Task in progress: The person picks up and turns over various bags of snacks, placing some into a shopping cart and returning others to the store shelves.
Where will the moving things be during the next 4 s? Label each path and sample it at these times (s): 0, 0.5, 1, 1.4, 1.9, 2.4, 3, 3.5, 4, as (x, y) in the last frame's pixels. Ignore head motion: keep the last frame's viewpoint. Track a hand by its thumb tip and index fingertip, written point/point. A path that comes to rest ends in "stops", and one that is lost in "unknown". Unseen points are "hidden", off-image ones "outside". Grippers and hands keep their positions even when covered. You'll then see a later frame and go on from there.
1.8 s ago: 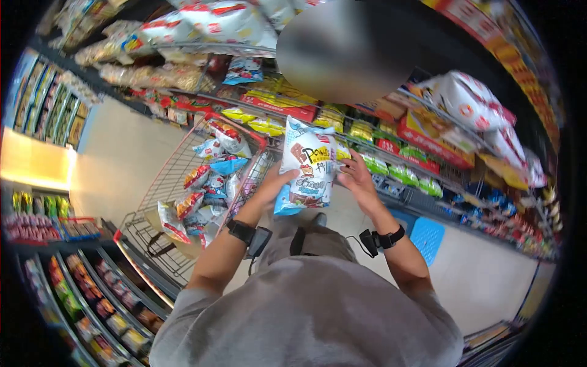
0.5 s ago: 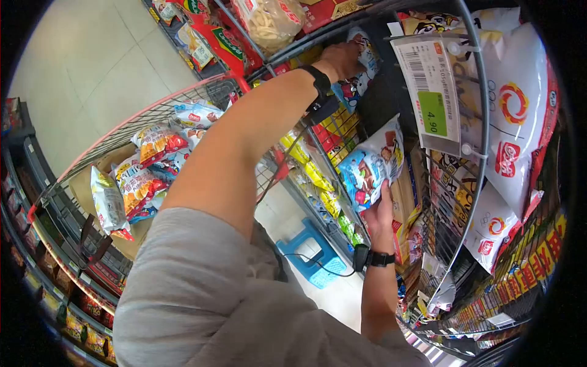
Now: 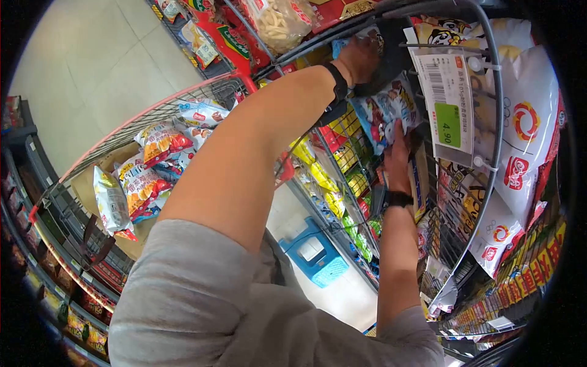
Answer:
blue and white Hello Kitty snack bag: (387, 112) (382, 103) (383, 101) (383, 100) (382, 115) stops
blue and white Hello Kitty snack bag: (360, 50) (367, 61) (365, 60) (367, 58) (360, 67) stops
white snack bag with bright red trim: (183, 221) (183, 221) (183, 221) (183, 221) (183, 221) (174, 232) (174, 223) (172, 228) (177, 253)
left hand: (370, 65)/(380, 55) (359, 65)/(373, 54) (367, 69)/(385, 58) (354, 88)/(354, 77) (219, 239)/(218, 228) (171, 258)/(161, 244) (173, 259)/(158, 231) (167, 260)/(156, 237) (174, 307)/(154, 286)
right hand: (392, 132)/(397, 125) (389, 122)/(394, 120) (384, 115)/(398, 112) (375, 128)/(388, 118) (367, 343)/(360, 339) unknown

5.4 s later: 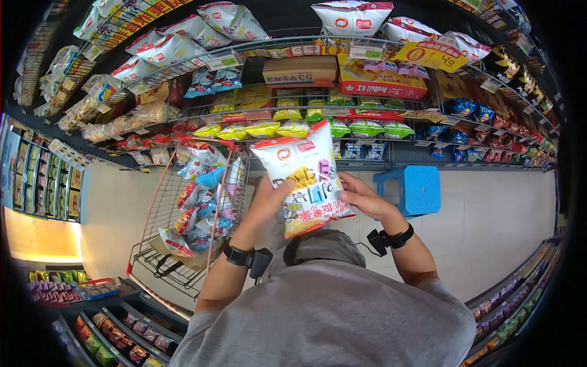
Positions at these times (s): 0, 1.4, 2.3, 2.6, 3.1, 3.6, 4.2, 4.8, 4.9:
white snack bag with bright red trim: (303, 179) (219, 155) (210, 91) (185, 35) (200, 28) (208, 31) (216, 36) stops
left hand: (291, 181)/(286, 167) (195, 143)/(225, 139) (183, 107)/(187, 75) (163, 60)/(145, 29) (172, 43)/(165, 25) (175, 36)/(174, 27) (181, 35)/(182, 31) (179, 29)/(183, 15) (182, 29)/(181, 14)
right hand: (340, 190)/(329, 177) (206, 161)/(197, 125) (194, 108)/(210, 70) (188, 49)/(176, 12) (209, 35)/(214, 6) (220, 30)/(219, 13) (233, 4)/outside outside/(256, 1) outside/(251, 1)

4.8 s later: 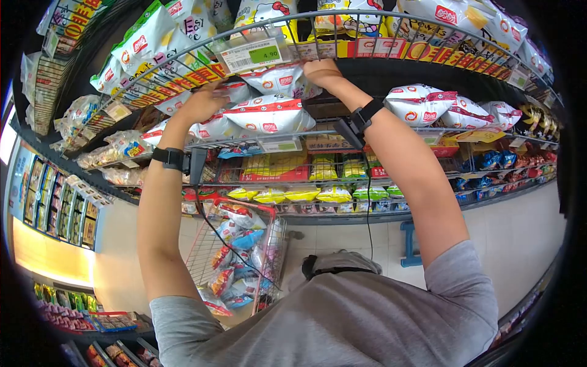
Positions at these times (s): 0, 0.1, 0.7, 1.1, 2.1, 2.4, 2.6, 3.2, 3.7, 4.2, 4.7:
blue and white Hello Kitty snack bag: (246, 239) (246, 239) (246, 239) (246, 239) (235, 241) (222, 251) (243, 252) (312, 226) (367, 230) (375, 241) (371, 242)
left hand: (226, 101)/(227, 80) (228, 99)/(223, 77) (211, 152)/(209, 137) (249, 269)/(250, 271) (234, 246)/(235, 247) (213, 259)/(214, 259) (215, 264)/(216, 261) (291, 236)/(282, 215) (364, 234)/(355, 214) (355, 253)/(353, 225) (349, 253)/(349, 227)
right hand: (304, 65)/(307, 67) (301, 66)/(303, 68) (318, 146)/(313, 139) (279, 249)/(276, 249) (255, 243)/(257, 246) (244, 226)/(249, 242) (248, 227)/(253, 238) (329, 231)/(329, 206) (378, 228)/(375, 216) (377, 214)/(352, 218) (371, 215)/(348, 219)

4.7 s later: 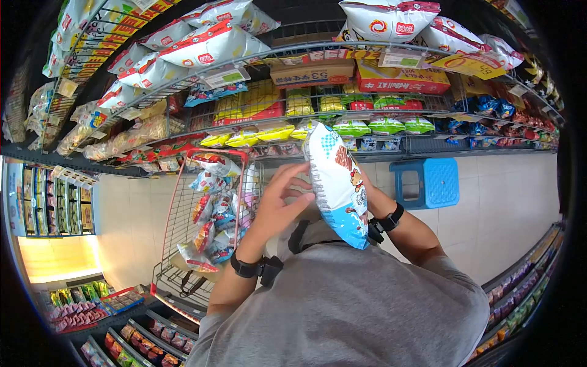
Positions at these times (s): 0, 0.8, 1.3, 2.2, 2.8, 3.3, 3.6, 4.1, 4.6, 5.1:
blue and white Hello Kitty snack bag: (338, 183) (319, 167) (310, 168) (294, 163) (304, 164) (300, 175) (280, 182) (243, 148) (228, 121) (237, 84)
left hand: (312, 198)/(308, 164) (319, 193)/(296, 153) (309, 182)/(291, 156) (292, 173)/(278, 155) (286, 167)/(286, 155) (277, 158)/(295, 154) (267, 165)/(283, 162) (225, 151)/(229, 143) (214, 121)/(220, 110) (233, 93)/(236, 90)
right hand: (340, 150)/(313, 155) (338, 149)/(335, 138) (329, 175)/(325, 147) (327, 171)/(322, 141) (325, 180)/(322, 147) (326, 179)/(319, 144) (304, 171)/(290, 153) (261, 144)/(264, 145) (235, 130)/(246, 115) (252, 106)/(261, 98)

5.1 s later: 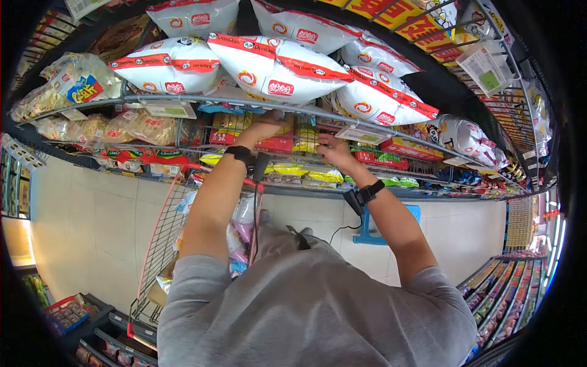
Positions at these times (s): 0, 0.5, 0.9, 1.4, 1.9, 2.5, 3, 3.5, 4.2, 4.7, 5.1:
white panda snack bag with dark red trim: (214, 187) (214, 187) (214, 187) (215, 186) (214, 195) (245, 243) (300, 215) (380, 233) (386, 231) (374, 221) (368, 217)
left hand: (290, 123)/(284, 117) (262, 218)/(261, 212) (271, 269)/(266, 261) (240, 253)/(240, 246) (223, 253)/(223, 246) (228, 244)/(242, 241) (307, 247)/(281, 215) (404, 247)/(412, 234) (418, 246)/(430, 224) (403, 233)/(417, 209) (392, 226)/(409, 201)
right hand: (316, 148)/(318, 139) (316, 210)/(309, 204) (287, 242)/(281, 237) (223, 201)/(229, 182) (220, 208)/(222, 206) (257, 267)/(252, 266) (322, 233)/(321, 211) (410, 224)/(387, 221) (419, 224)/(398, 218) (410, 214)/(386, 204) (403, 210)/(378, 200)

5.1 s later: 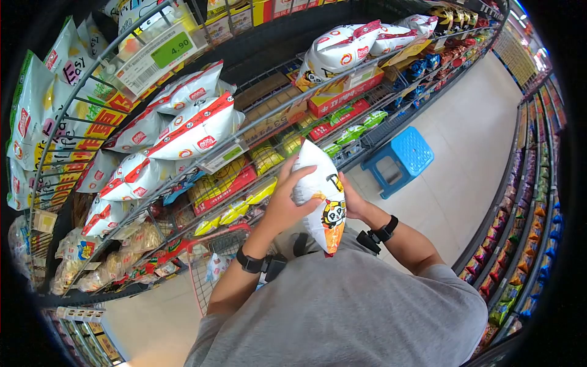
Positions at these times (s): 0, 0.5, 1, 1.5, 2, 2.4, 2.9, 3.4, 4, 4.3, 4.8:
white panda snack bag with dark red trim: (321, 196) (319, 192) (335, 184) (340, 179) (337, 177) (332, 168) (322, 161) (325, 163) (386, 183) (402, 183) (405, 181)
left hand: (318, 202)/(314, 169) (316, 196)/(312, 163) (333, 187)/(328, 154) (339, 181)/(336, 149) (337, 179)/(332, 147) (332, 177)/(318, 142) (308, 165)/(297, 153) (316, 169)/(301, 152) (371, 187)/(374, 164) (390, 188)/(393, 165) (397, 188)/(397, 163)
right hand: (338, 171)/(313, 178) (336, 167)/(312, 174) (351, 159)/(325, 167) (355, 155)/(330, 164) (352, 154)/(328, 162) (349, 154)/(336, 149) (346, 167)/(343, 143) (353, 169)/(350, 147) (399, 155)/(370, 158) (412, 156)/(385, 159) (408, 150)/(382, 158)

